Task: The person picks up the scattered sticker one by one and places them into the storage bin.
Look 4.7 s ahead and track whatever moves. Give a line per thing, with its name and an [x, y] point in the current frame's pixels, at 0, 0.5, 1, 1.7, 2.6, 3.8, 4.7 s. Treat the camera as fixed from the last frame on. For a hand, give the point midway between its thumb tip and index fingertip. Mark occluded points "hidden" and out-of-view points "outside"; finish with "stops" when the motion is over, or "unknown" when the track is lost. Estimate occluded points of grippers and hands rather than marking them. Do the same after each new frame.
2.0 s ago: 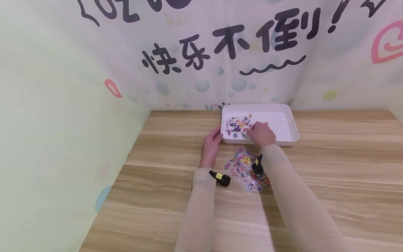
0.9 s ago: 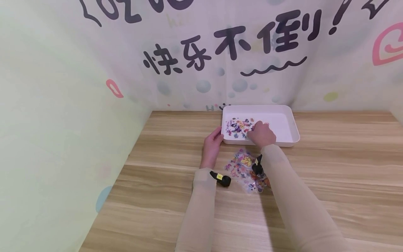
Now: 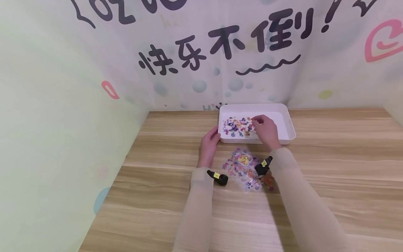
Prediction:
right hand: [252, 120] [262, 120] [267, 131] [266, 142] [254, 153] [250, 159] [252, 158]

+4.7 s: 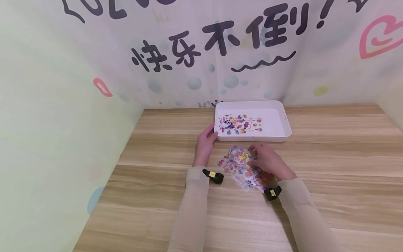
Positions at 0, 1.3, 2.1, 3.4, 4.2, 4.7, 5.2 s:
right hand: [247, 156] [249, 154] [251, 151] [251, 151] [252, 156] [252, 157] [257, 155]

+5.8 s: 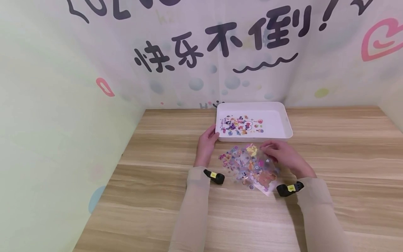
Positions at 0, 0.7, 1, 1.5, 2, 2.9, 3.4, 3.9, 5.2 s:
clear sticker sheet with yellow cartoon: [251, 162] [251, 155] [251, 151] [249, 139] [245, 132] [239, 124] stops
right hand: [260, 149] [263, 142] [263, 140] [263, 131] [260, 124] [253, 117] [252, 114] [252, 115] [248, 119]

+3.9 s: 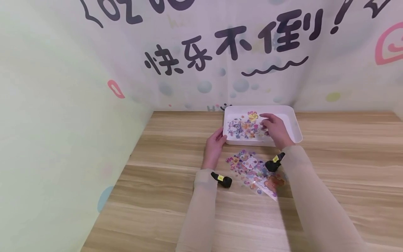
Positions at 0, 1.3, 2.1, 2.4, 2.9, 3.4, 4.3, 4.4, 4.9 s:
right hand: [261, 118] [256, 122] [253, 128] [252, 129] [252, 129] [253, 127] [254, 119] [255, 120] [259, 126]

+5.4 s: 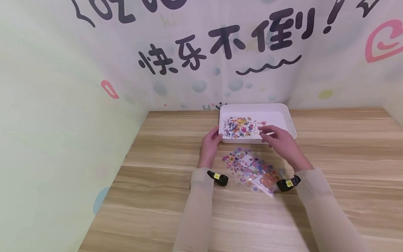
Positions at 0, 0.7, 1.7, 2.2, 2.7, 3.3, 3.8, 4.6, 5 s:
right hand: [259, 132] [258, 140] [255, 148] [249, 154] [247, 158] [250, 158] [250, 157] [248, 153] [249, 153]

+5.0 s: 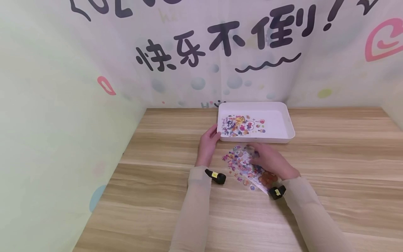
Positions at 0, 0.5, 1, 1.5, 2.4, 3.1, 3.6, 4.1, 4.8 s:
clear sticker sheet with small multicolored stickers: [243, 160] [243, 161] [243, 160] [244, 158] [247, 147] [250, 137] [254, 133] [254, 129] [256, 121]
right hand: [247, 152] [252, 155] [252, 155] [254, 148] [261, 140] [268, 134] [272, 131] [272, 129] [271, 121]

